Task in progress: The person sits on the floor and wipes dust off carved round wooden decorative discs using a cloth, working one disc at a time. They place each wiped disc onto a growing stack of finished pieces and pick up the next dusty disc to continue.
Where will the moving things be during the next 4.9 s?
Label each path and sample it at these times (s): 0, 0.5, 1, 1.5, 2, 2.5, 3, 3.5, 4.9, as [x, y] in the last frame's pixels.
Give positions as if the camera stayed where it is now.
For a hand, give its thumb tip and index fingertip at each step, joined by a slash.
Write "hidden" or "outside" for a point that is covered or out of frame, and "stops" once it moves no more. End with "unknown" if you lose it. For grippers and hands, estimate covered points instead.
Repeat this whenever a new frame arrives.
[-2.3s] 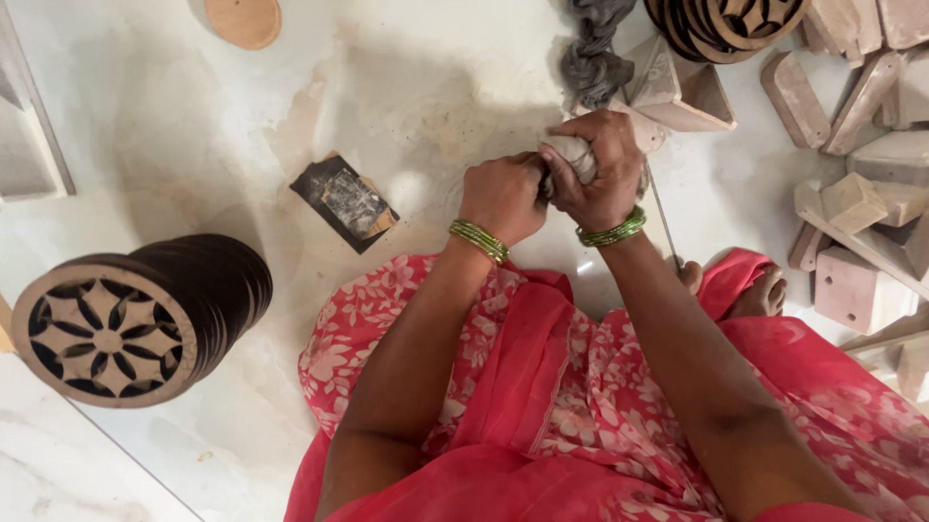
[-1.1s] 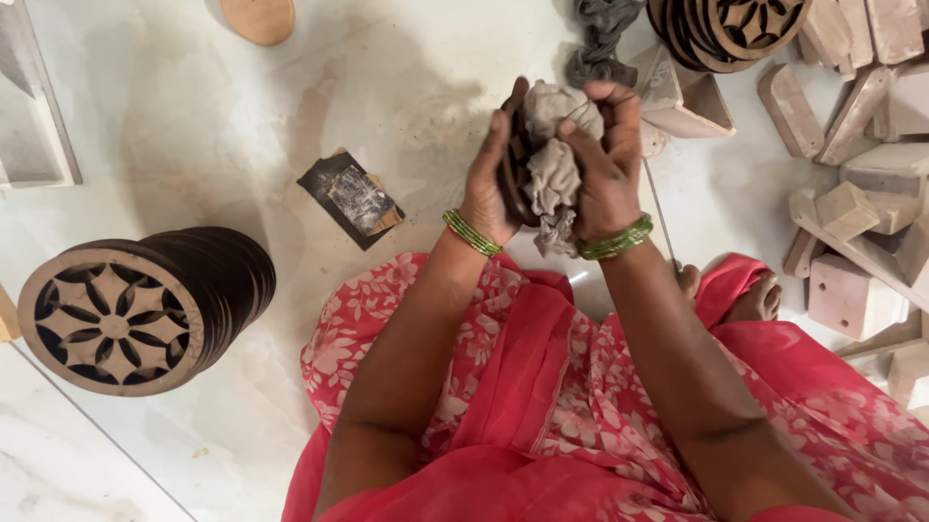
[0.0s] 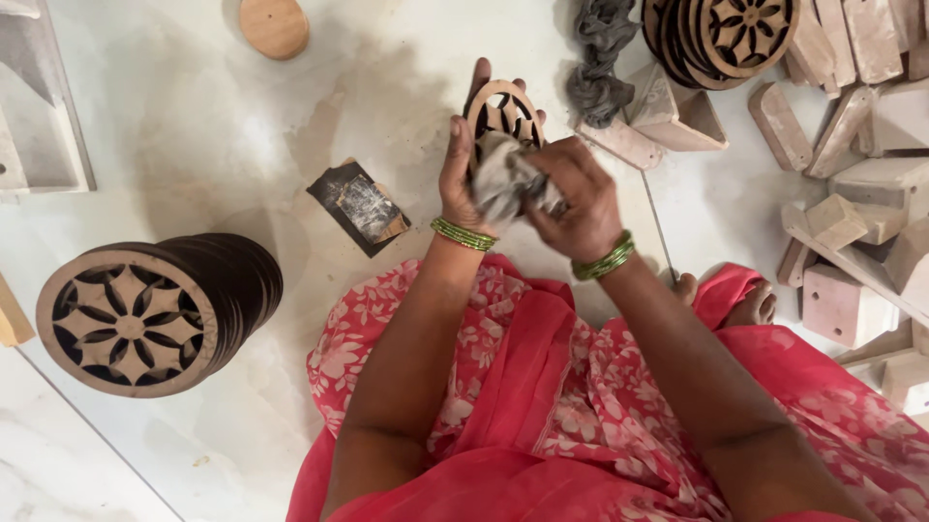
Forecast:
carved round wooden disc: [504, 133] [503, 139] [484, 145] [454, 169] [536, 198] [527, 193] [520, 203] [516, 209] [515, 230]
light grey wiping cloth: [507, 178] [508, 182] [760, 203] [735, 251] [834, 263] [718, 146] [521, 187] [530, 193] [526, 210]
left hand: [453, 121]/[486, 67] [456, 121]/[494, 67] [414, 125]/[454, 102] [437, 186]/[437, 149] [538, 234]/[524, 185] [508, 214]/[496, 185] [510, 154]/[505, 135] [525, 199]/[518, 188] [531, 221]/[520, 203]
right hand: [527, 171]/[527, 138] [535, 194]/[516, 177] [782, 199]/[735, 187] [765, 225]/[756, 182] [868, 212]/[901, 170] [724, 141]/[781, 78] [550, 200]/[548, 162] [534, 197]/[525, 168] [536, 207]/[526, 187]

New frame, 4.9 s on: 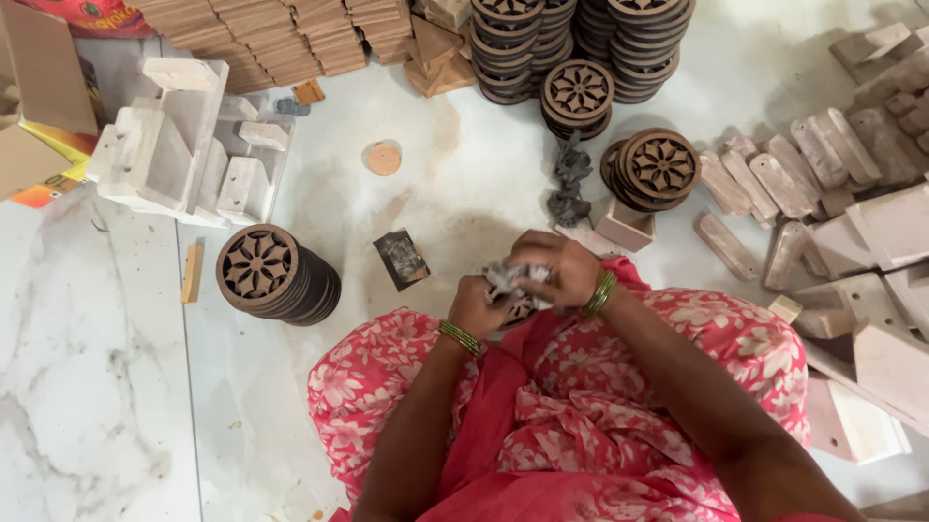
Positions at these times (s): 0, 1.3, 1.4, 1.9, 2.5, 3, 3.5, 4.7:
carved round wooden disc: [511, 300] [513, 285] [511, 293] [495, 269] [485, 260] [502, 292] [478, 259] [500, 285]
light grey wiping cloth: [515, 280] [540, 251] [529, 261] [534, 257] [533, 262] [536, 267] [528, 283] [530, 256]
left hand: [522, 294]/[516, 281] [508, 288]/[510, 277] [515, 295]/[512, 289] [485, 260]/[487, 254] [475, 259]/[476, 247] [501, 278]/[498, 268] [459, 250]/[461, 246] [480, 264]/[485, 272]
right hand: [523, 279]/[516, 263] [529, 256]/[528, 236] [526, 267]/[519, 247] [523, 244]/[524, 233] [529, 244]/[526, 234] [529, 270]/[526, 259] [519, 257]/[521, 244] [515, 254]/[515, 252]

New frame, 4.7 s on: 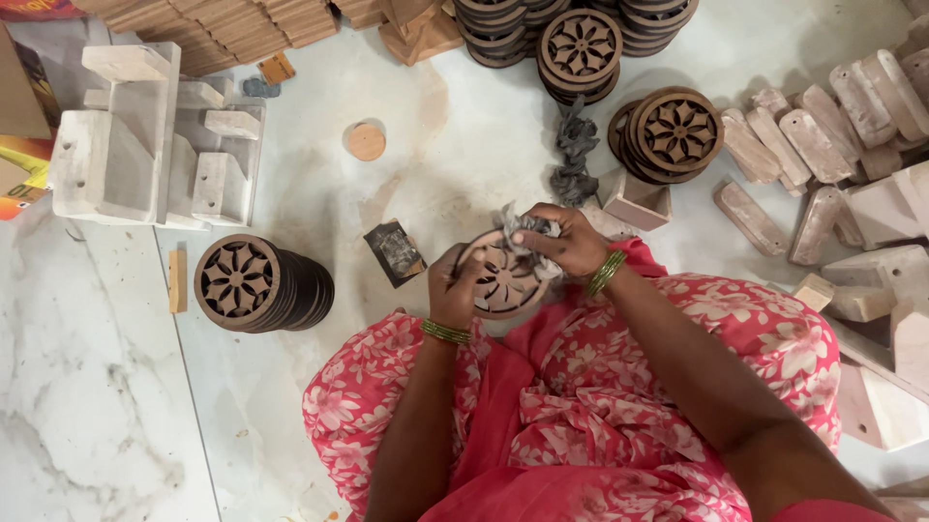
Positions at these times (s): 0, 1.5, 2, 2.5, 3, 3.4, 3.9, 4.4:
carved round wooden disc: [502, 274] [489, 261] [497, 288] [476, 259] [477, 265] [489, 279] [471, 258] [485, 271]
light grey wiping cloth: [533, 241] [531, 244] [538, 263] [533, 255] [529, 259] [537, 262] [525, 259] [533, 259]
left hand: [479, 254]/[485, 260] [452, 243]/[464, 244] [488, 263]/[489, 261] [446, 237]/[453, 239] [445, 240]/[453, 245] [472, 253]/[475, 258] [433, 239]/[445, 240] [458, 243]/[467, 250]
right hand: [516, 239]/[516, 236] [520, 227]/[516, 228] [519, 266]/[524, 257] [514, 247]/[516, 249] [514, 251]/[517, 250] [519, 271]/[525, 260] [516, 246]/[514, 251] [515, 254]/[516, 249]

